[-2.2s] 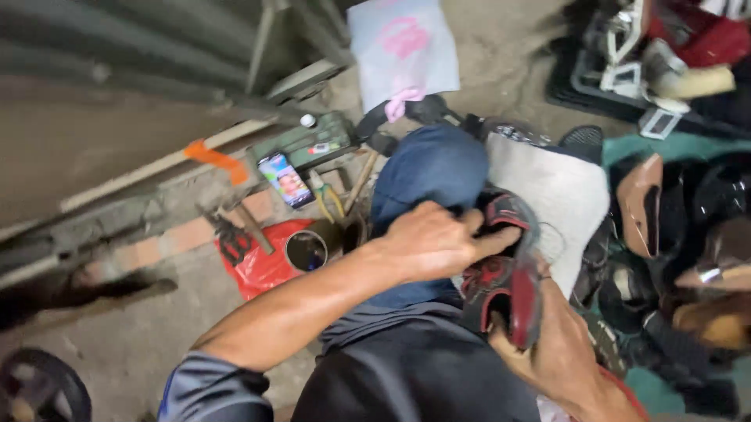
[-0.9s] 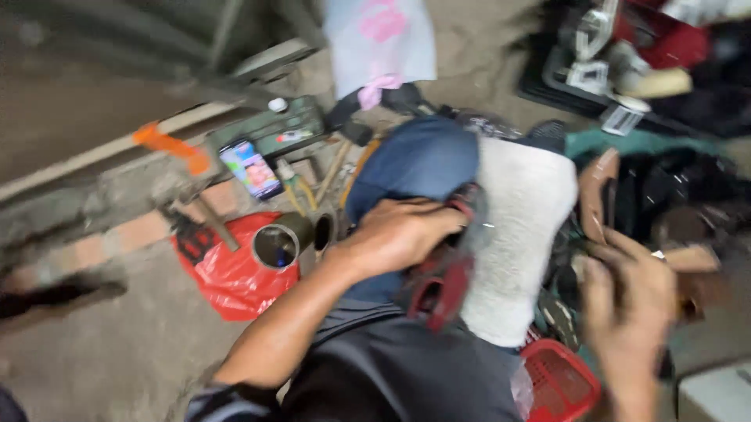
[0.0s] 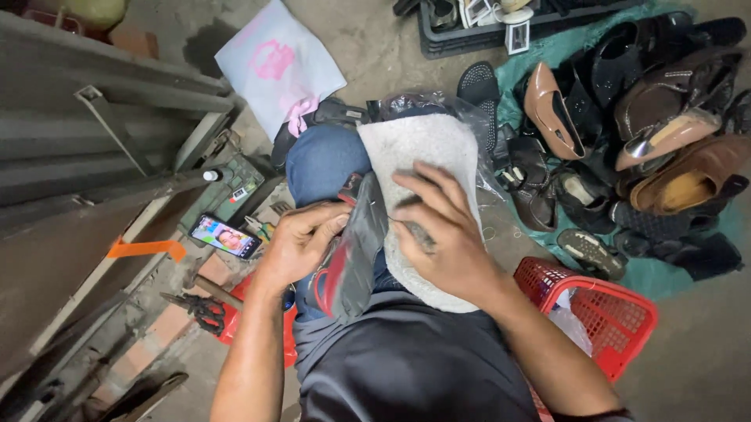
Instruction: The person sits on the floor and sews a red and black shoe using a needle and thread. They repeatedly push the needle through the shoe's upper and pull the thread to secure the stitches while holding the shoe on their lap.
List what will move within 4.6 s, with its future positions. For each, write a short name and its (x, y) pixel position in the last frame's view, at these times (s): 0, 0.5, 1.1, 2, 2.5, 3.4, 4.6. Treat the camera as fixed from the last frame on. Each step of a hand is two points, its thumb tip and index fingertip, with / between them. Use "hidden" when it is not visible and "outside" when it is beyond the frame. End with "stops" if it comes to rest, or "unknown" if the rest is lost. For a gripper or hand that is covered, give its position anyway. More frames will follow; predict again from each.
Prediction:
red and black sandal: (356, 246) (367, 249) (379, 227) (371, 240) (373, 239) (382, 233) (428, 213)
sewing awl needle: (387, 218) (383, 206) (381, 188) (330, 228) (311, 241) (339, 238) (326, 221)
black thread: hidden (395, 204) (413, 185) (406, 199) (405, 208) (297, 215) (302, 213)
left hand: (339, 219)/(355, 214) (355, 218)/(373, 214) (356, 211)/(361, 192) (350, 234)/(311, 244) (334, 248)/(296, 262) (358, 246)/(321, 246) (324, 233)/(324, 240)
right hand: (397, 222)/(394, 218) (399, 211)/(389, 202) (419, 202)/(407, 163) (407, 215)/(397, 178) (419, 230)/(411, 211) (412, 301)/(426, 205) (468, 270)/(482, 249)

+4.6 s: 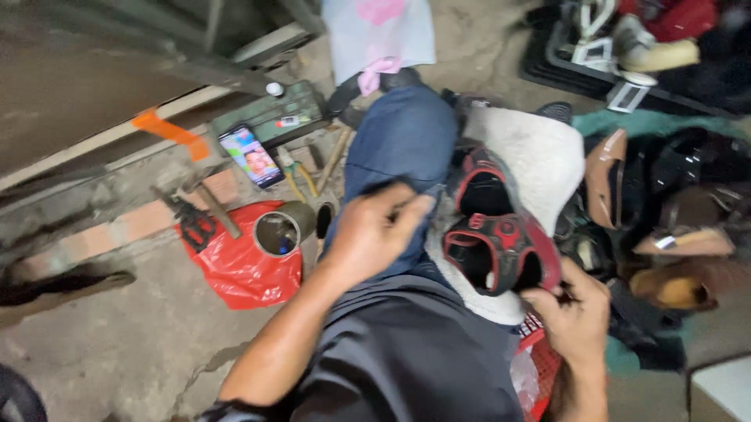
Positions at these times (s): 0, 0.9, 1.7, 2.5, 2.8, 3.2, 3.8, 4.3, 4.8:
sewing awl needle: (427, 195) (497, 191) (478, 188) (476, 211) (489, 202) (442, 194) (491, 205) (331, 226) hidden
black thread: (393, 176) (390, 172) (391, 173) (395, 169) (387, 170) (379, 167) (387, 172) (391, 203) (379, 222)
left hand: (423, 206)/(414, 212) (491, 192)/(487, 178) (489, 201)/(487, 200) (466, 200)/(476, 186) (464, 192)/(474, 174) (451, 202)/(453, 196) (473, 197)/(471, 206) (363, 235)/(343, 244) (249, 258)/(239, 263)
right hand: (520, 293)/(538, 279) (518, 290)/(545, 294) (522, 287)/(541, 281) (515, 290)/(537, 285) (513, 291)/(540, 288) (514, 291)/(535, 281) (520, 287)/(547, 294) (524, 295)/(540, 281) (496, 304)/(514, 261)

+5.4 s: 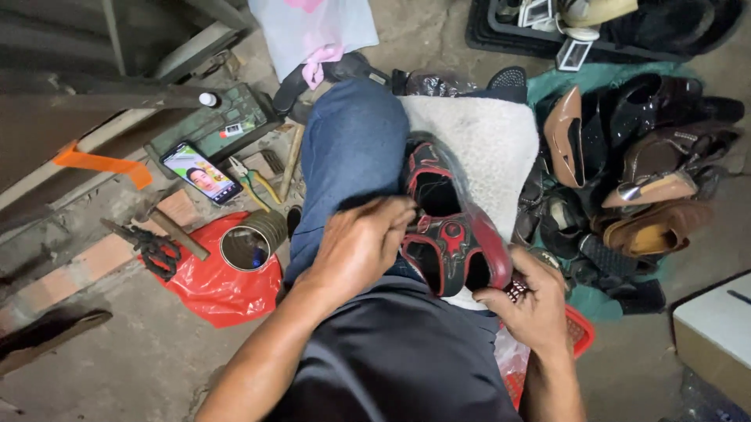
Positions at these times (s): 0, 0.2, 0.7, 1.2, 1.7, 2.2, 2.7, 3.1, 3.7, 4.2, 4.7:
red and black sandal: (453, 220) (451, 225) (451, 222) (446, 231) (439, 228) (439, 226) (436, 230) (442, 229) (451, 225) (454, 225) (476, 224)
black thread: (407, 210) (429, 205) (493, 193) (416, 249) (465, 194) (478, 194) (402, 246) (405, 245) (325, 232) (326, 231) (341, 220)
left hand: (394, 229)/(408, 204) (411, 246)/(438, 214) (415, 244)/(440, 209) (411, 245)/(436, 211) (406, 241)/(429, 208) (406, 237)/(424, 210) (405, 240)/(422, 210) (411, 241)/(428, 210) (416, 241)/(438, 209) (425, 241)/(447, 202) (397, 228)/(419, 230)
right hand: (468, 297)/(491, 270) (466, 312)/(476, 251) (561, 216)/(566, 218) (471, 205)/(479, 184) (467, 209)/(485, 174) (536, 198)/(565, 175) (476, 226)/(473, 222) (495, 319)/(497, 225) (485, 313)/(480, 253) (486, 302)/(488, 260) (526, 261)/(504, 247)

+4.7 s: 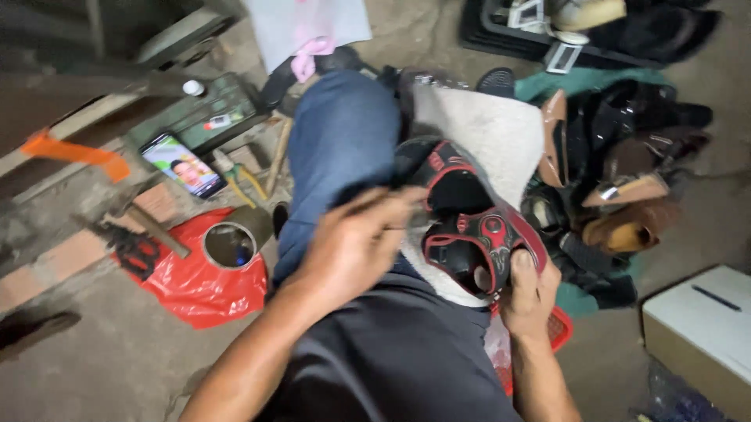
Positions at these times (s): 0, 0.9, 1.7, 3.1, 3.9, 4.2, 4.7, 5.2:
red and black sandal: (472, 218) (470, 226) (476, 231) (400, 231) (432, 232) (430, 232) (430, 230) (412, 230)
sewing awl needle: hidden (468, 209) (464, 205) hidden hidden (452, 197) (408, 202) (369, 205)
black thread: (337, 219) (377, 192) (377, 192) (520, 205) (468, 195) (459, 198) (467, 197) (447, 202)
left hand: (396, 224)/(419, 225) (431, 251)/(459, 218) (420, 244)/(449, 209) (387, 204)/(393, 195) (421, 208)/(421, 201) (412, 216)/(417, 202) (427, 217)/(415, 198) (391, 217)/(329, 221)
right hand: (523, 254)/(500, 240) (550, 245)/(511, 250) (512, 270)/(501, 235) (559, 207)/(574, 227) (496, 216)/(496, 199) (464, 216)/(467, 190) (491, 209)/(508, 168) (466, 222)/(472, 184)

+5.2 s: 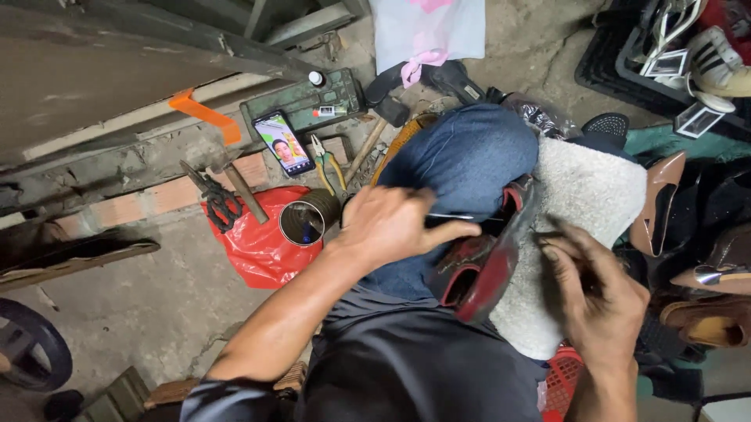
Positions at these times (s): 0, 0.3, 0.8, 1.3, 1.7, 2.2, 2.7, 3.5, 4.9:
red and black sandal: (488, 251) (481, 248) (489, 248) (514, 251) (552, 250) (542, 252) (536, 251) (532, 247) (531, 244)
sewing awl needle: (451, 217) (419, 214) (449, 207) (480, 227) (512, 227) (474, 213) (508, 229) (552, 237) hidden
black thread: (535, 233) (520, 233) (476, 227) (433, 221) (399, 216) (406, 215) (414, 214) (410, 213) (438, 210)
left hand: (471, 234)/(407, 221) (435, 234)/(388, 223) (438, 219)/(427, 224) (459, 229)/(444, 225) (492, 236)/(476, 244) (479, 229)/(481, 234) (521, 235)/(525, 233) (519, 216)/(539, 215) (371, 296)/(352, 295)
right hand: (546, 257)/(563, 223) (546, 260)/(529, 244) (550, 302)/(540, 298) (486, 336)/(564, 242) (585, 329)/(592, 269) (584, 333)/(577, 306) (572, 331)/(571, 301) (559, 326)/(561, 295) (557, 317)/(566, 281)

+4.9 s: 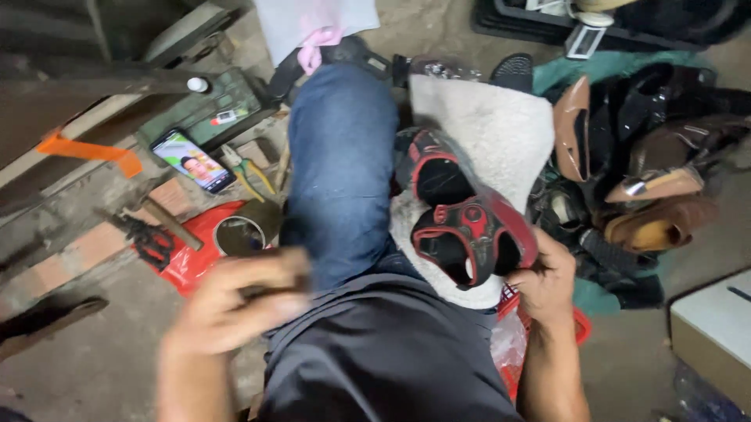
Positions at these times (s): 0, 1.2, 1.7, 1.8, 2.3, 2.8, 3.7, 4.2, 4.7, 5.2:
red and black sandal: (465, 209) (463, 216) (459, 213) (461, 217) (457, 217) (446, 218) (450, 219) (466, 215) (469, 219) (458, 221)
sewing awl needle: hidden hidden hidden hidden hidden hidden hidden hidden (432, 219) (482, 205)
black thread: (352, 198) (343, 206) (338, 197) (340, 197) (322, 203) (320, 203) (317, 206) (336, 207) (436, 192) (436, 192)
left hand: (296, 306)/(274, 310) (437, 221)/(461, 202) (430, 229)/(449, 196) (434, 231)/(453, 197) (424, 231)/(444, 199) (417, 234)/(438, 205) (421, 226)/(445, 203) (434, 230)/(456, 196) (402, 266)/(418, 215) (439, 245)/(469, 213)
right hand: (501, 276)/(505, 237) (572, 204)/(563, 232) (631, 287)/(598, 298) (533, 283)/(544, 236) (547, 208)/(565, 180) (575, 237)/(565, 271) (470, 321)/(479, 251) (452, 288)/(489, 222) (561, 244)/(529, 231) (540, 241)/(521, 230)

